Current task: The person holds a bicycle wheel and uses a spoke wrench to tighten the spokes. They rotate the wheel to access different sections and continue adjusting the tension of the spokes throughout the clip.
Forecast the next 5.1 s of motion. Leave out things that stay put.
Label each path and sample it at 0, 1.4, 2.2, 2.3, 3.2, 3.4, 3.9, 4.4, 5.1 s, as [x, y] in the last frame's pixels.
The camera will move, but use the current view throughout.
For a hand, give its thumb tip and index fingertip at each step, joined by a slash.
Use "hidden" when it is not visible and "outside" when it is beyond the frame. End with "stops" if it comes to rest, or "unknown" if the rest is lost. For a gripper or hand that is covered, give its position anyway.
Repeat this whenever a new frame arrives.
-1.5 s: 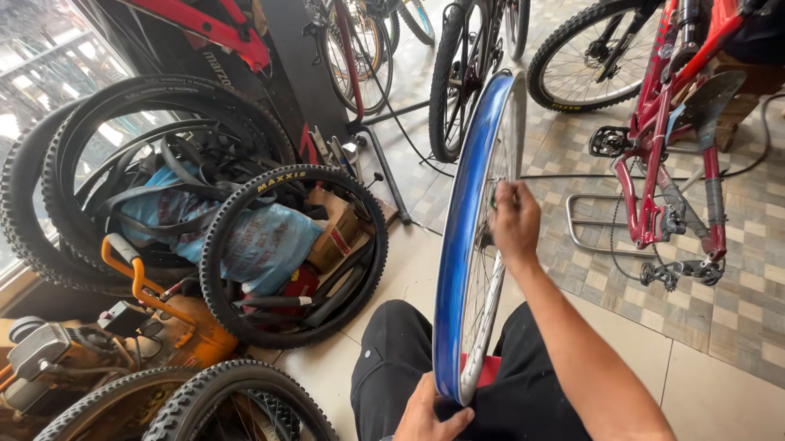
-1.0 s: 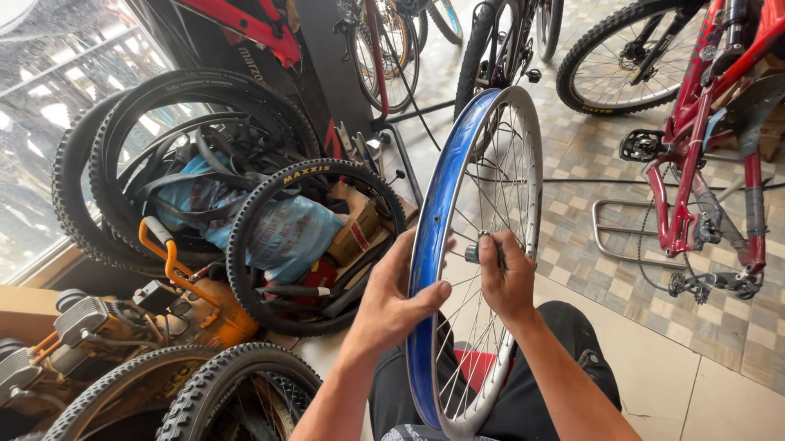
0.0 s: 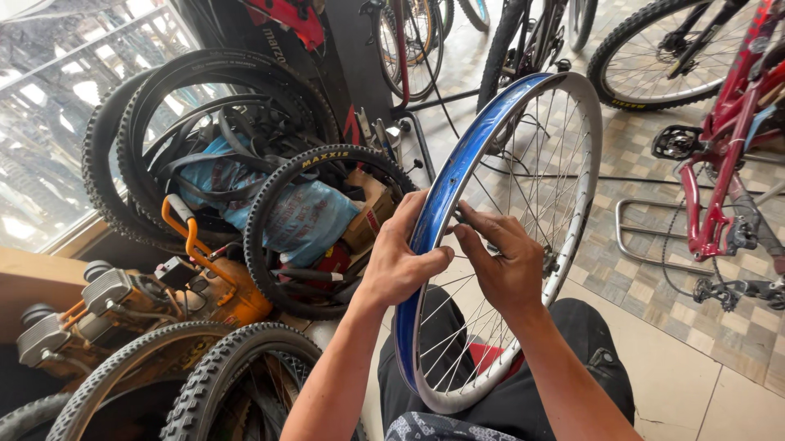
silver bicycle wheel with blue rim tape: [499, 243] [533, 258] [531, 250] [528, 250] [505, 252] [505, 247] [501, 250] [509, 245] [514, 242]
small dark spoke wrench: [464, 218] [520, 222] [532, 201] [514, 200] [472, 204] [466, 207] [467, 211] [475, 209] [489, 208]
left hand: [449, 253]/[450, 193] [495, 260]/[499, 205] [510, 223]/[513, 176] [503, 226]/[501, 187] [455, 233]/[458, 202] [455, 235]/[452, 201] [450, 236]/[447, 214] [463, 247]/[458, 203] [471, 242]/[468, 204]
right hand: [459, 231]/[464, 202] [535, 197]/[518, 198] [518, 193]/[529, 179] [495, 213]/[520, 179] [459, 210]/[473, 190] [474, 212]/[477, 194] [455, 220]/[465, 214] [493, 190]/[474, 204] [480, 216]/[481, 210]

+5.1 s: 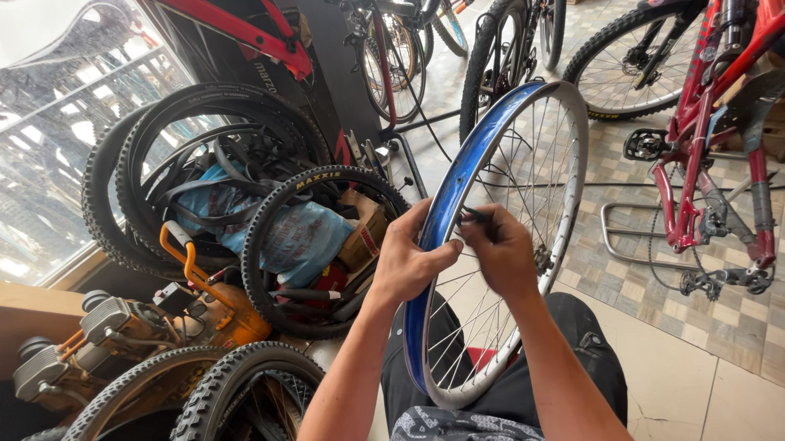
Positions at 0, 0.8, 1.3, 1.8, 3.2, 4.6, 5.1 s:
silver bicycle wheel with blue rim tape: [497, 245] [503, 253] [507, 254] [510, 254] [531, 246] [482, 243] [489, 247]
small dark spoke wrench: [475, 217] [476, 228] [480, 232] [486, 229] [510, 240] [443, 215] [449, 225]
left hand: [457, 246]/[453, 213] [464, 259]/[466, 220] [466, 265]/[463, 222] [472, 263]/[468, 221] [482, 307]/[455, 233] [426, 258]/[424, 200] [435, 260]/[434, 217]
right hand: [466, 225]/[468, 219] [479, 226]/[480, 213] [502, 206]/[477, 230] [487, 240]/[488, 221] [523, 223]/[510, 223] [444, 220]/[446, 199] [459, 215]/[462, 206]

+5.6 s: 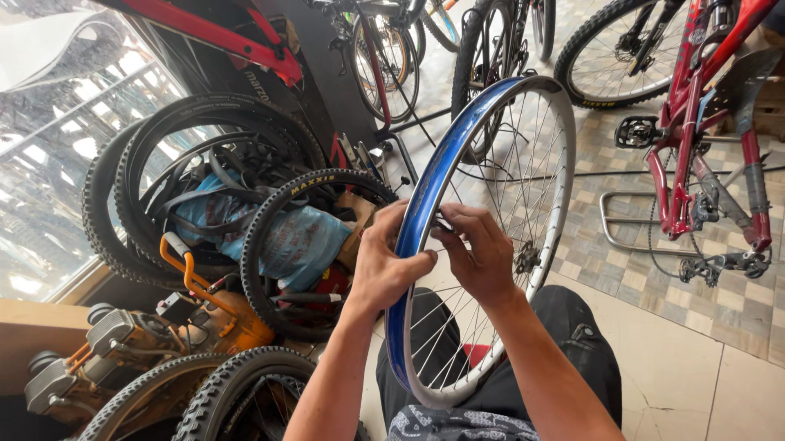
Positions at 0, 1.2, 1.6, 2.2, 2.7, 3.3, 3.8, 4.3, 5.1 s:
silver bicycle wheel with blue rim tape: [482, 241] [483, 250] [491, 252] [494, 256] [497, 254] [488, 258] [481, 252] [470, 252] [481, 253]
small dark spoke wrench: [442, 223] [451, 223] [465, 223] [468, 224] [476, 219] [466, 214] [457, 197] [445, 196] [464, 210]
left hand: [429, 255]/[425, 211] [439, 252]/[432, 212] [451, 259]/[443, 210] [460, 257]/[456, 211] [461, 258]/[459, 206] [458, 235]/[459, 205] [441, 222]/[444, 192] [437, 217]/[435, 191] [446, 232]/[439, 189]
right hand: [439, 227]/[446, 208] [444, 230]/[459, 208] [475, 197]/[473, 191] [475, 208]/[478, 198] [485, 199]/[491, 199] [463, 221]/[484, 202] [467, 187]/[472, 186] [439, 211]/[455, 183] [475, 193]/[470, 194]

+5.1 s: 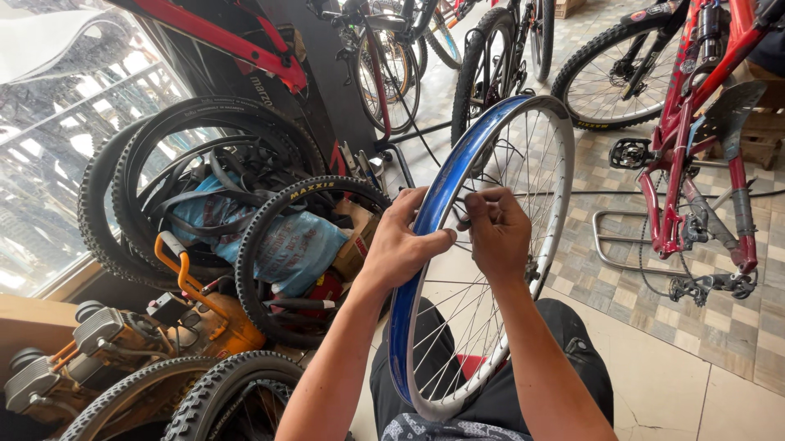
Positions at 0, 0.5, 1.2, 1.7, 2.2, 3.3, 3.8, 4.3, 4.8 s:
silver bicycle wheel with blue rim tape: [482, 257] [480, 257] [477, 258] [480, 256] [482, 257] [480, 257] [477, 254] [470, 245] [478, 202]
small dark spoke wrench: [464, 218] [463, 213] [459, 207] [463, 209] [458, 210] [458, 215] [460, 214] [436, 213] [373, 191]
left hand: [450, 236]/[443, 195] [445, 236]/[440, 200] [445, 231]/[446, 202] [452, 238]/[448, 194] [450, 237]/[446, 199] [450, 243]/[447, 203] [446, 241]/[444, 204] [423, 238]/[424, 210] [360, 220]/[366, 180]
right hand: [475, 201]/[470, 203] [469, 206]/[463, 199] [452, 217]/[465, 197] [477, 194]/[460, 211] [470, 206]/[467, 191] [470, 208]/[464, 199] [448, 225]/[468, 204] [436, 220]/[446, 203] [382, 194]/[389, 188]

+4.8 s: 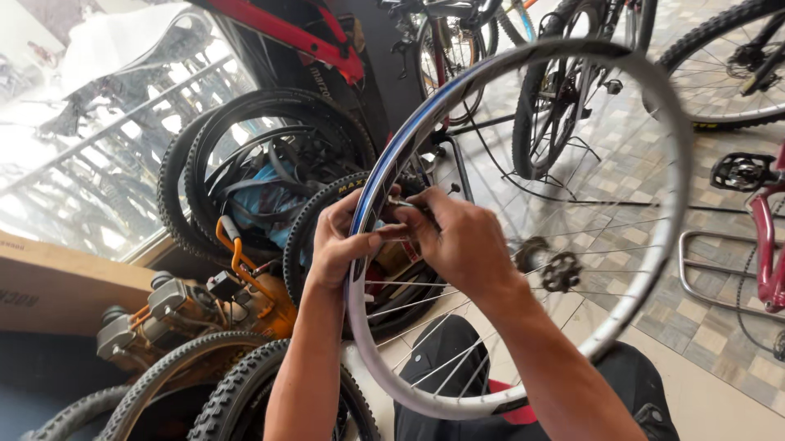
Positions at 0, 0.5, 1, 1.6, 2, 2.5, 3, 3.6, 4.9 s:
silver bicycle wheel with blue rim tape: [518, 230] [607, 188] [636, 235] [656, 244] [647, 248] [660, 246] [666, 246] [682, 257] [624, 248]
small dark spoke wrench: [396, 206] [451, 186] [463, 203] [503, 192] [504, 204] [519, 199] [517, 194] [532, 203] [473, 212]
left hand: [375, 241]/[391, 191] [433, 220]/[438, 167] [443, 234]/[460, 182] [469, 232]/[486, 174] [471, 237]/[477, 180] [479, 239]/[499, 175] [477, 237]/[495, 171] [495, 241]/[510, 172] [448, 274]/[466, 198]
right hand: [405, 211]/[415, 203] [464, 180]/[472, 172] [474, 202]/[487, 189] [517, 178]/[538, 172] [487, 217]/[525, 194] [531, 186]/[538, 189] [535, 189]/[554, 181] [544, 199]/[559, 190] [488, 241]/[486, 205]

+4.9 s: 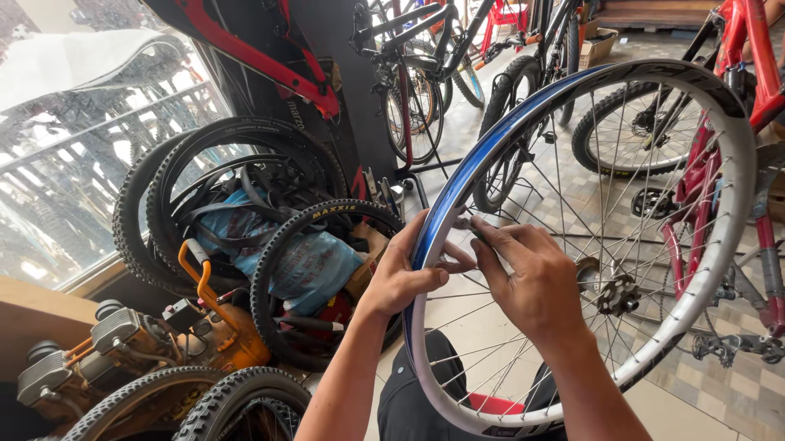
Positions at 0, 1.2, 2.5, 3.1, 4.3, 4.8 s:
silver bicycle wheel with blue rim tape: [580, 249] [612, 241] [607, 246] [634, 243] [612, 246] [621, 250]
small dark spoke wrench: [464, 223] [485, 222] [496, 225] [504, 239] [499, 227] [503, 232]
left hand: [444, 276]/[454, 214] [468, 254]/[477, 206] [475, 247]/[480, 213] [472, 264]/[479, 220] [470, 254]/[479, 217] [480, 258]/[484, 216]
right hand: [476, 247]/[475, 216] [494, 231]/[490, 217] [479, 235]/[520, 213] [510, 210]/[503, 254] [478, 248]/[527, 214] [516, 219]/[505, 238]

